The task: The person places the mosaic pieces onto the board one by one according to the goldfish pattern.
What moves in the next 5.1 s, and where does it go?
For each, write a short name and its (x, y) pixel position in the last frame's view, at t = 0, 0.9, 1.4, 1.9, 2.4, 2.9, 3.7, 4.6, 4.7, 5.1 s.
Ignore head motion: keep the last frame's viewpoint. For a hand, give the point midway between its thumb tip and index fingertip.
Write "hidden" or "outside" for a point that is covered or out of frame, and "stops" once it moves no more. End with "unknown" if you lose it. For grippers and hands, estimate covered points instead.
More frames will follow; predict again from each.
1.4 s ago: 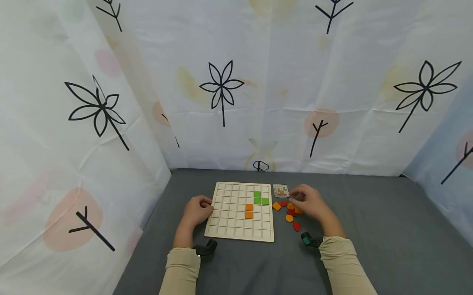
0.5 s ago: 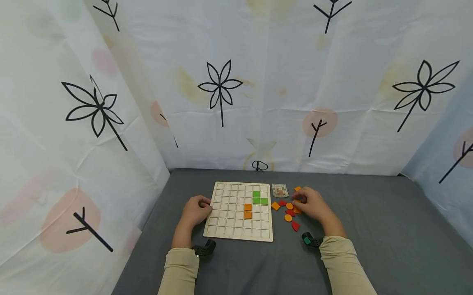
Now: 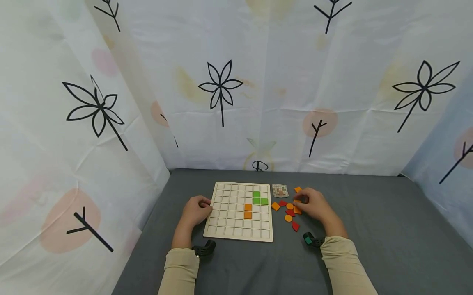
orange square tile: (297, 202) (297, 201) (279, 200) (249, 218) (247, 223) stops
right hand: (294, 202) (295, 203) (277, 202) (245, 223) (243, 227) (244, 226) (271, 205) (305, 202) (303, 202) (295, 217)

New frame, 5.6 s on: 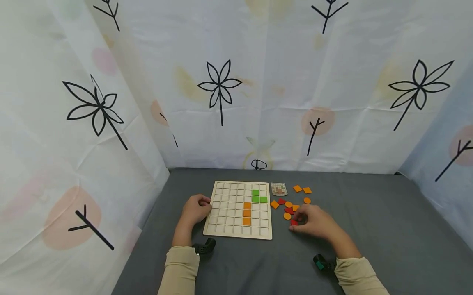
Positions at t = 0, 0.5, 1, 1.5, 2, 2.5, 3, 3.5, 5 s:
red quarter-circle tile: (294, 223) (293, 223) (291, 224) (272, 223) (257, 225) (255, 225) stops
right hand: (291, 227) (291, 228) (289, 227) (269, 227) (254, 229) (253, 228) (256, 225) (256, 224) (294, 212)

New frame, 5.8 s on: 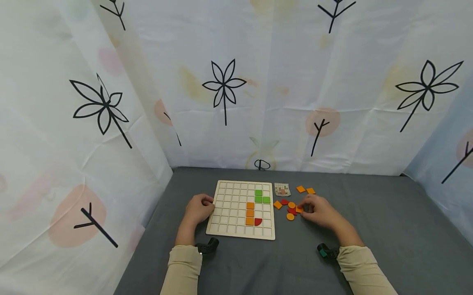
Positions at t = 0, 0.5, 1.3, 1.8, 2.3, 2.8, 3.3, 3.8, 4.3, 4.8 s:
orange square tile: (299, 210) (288, 203) (244, 203) stops
orange square tile: (310, 191) (310, 191) (310, 191) (310, 191) (310, 191) (310, 191) (310, 191) (311, 191) (310, 192) (289, 187)
right hand: (299, 212) (288, 205) (244, 206) (242, 208) (247, 206) (281, 194) (310, 188) (313, 192) (313, 193) (291, 189)

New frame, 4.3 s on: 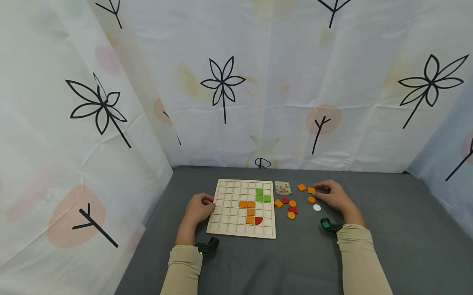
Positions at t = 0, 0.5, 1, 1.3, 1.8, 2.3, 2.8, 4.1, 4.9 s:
orange square tile: (311, 190) (290, 185) (244, 205) (242, 211) stops
orange square tile: (302, 188) (302, 188) (302, 188) (302, 188) (302, 188) (302, 188) hidden (298, 186) (243, 216)
right hand: (314, 192) (292, 188) (245, 208) (241, 213) (242, 214) (242, 213) (281, 188) (298, 187) (243, 218)

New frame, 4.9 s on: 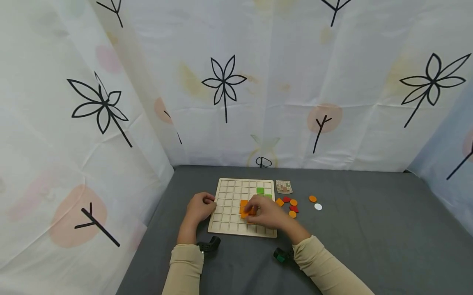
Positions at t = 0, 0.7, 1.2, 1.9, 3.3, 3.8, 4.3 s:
red quarter-circle tile: (294, 208) (294, 208) (294, 208) hidden (293, 210) (292, 210) (269, 206)
right hand: (244, 218) (242, 223) (245, 219) (287, 207) (291, 213) (292, 213) (268, 209)

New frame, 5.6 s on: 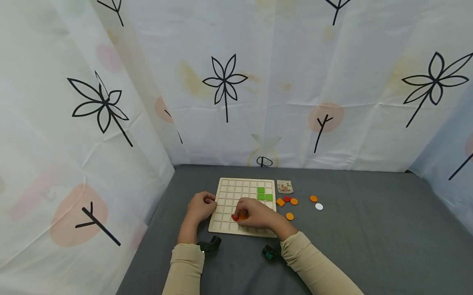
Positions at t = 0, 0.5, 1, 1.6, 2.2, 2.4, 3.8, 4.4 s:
white round tile: (319, 206) (319, 206) (319, 206) (319, 206) (319, 206) (320, 206) (292, 202) (269, 202)
right hand: (234, 222) (233, 221) (243, 215) (295, 205) (316, 209) (316, 209) (290, 204) (268, 206)

